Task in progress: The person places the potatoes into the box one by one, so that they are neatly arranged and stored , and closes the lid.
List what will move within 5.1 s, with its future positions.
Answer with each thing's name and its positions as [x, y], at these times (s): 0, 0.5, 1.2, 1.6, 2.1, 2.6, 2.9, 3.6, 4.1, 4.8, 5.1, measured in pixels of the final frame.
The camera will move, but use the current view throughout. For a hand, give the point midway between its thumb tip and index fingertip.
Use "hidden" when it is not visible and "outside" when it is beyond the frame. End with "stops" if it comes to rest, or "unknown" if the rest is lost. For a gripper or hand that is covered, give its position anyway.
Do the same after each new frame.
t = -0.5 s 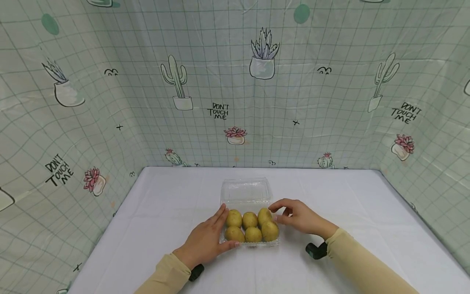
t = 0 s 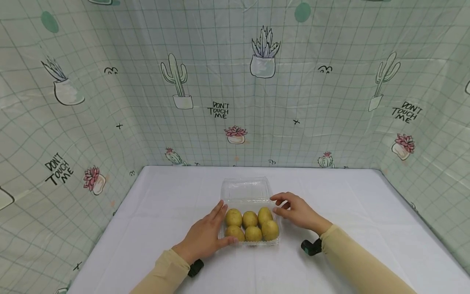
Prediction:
clear plastic clamshell box: [249, 210] [249, 210] [249, 206] [250, 206] [250, 207] [251, 210] [250, 211] [250, 215] [250, 220] stops
left hand: [234, 220] [232, 207] [231, 195] [232, 191] [230, 187] [229, 194] [229, 197] [226, 207] [225, 210] [227, 221] [227, 222]
right hand: [273, 204] [269, 202] [270, 196] [273, 191] [275, 189] [278, 194] [280, 197] [284, 202] [284, 208] [282, 225] [282, 226]

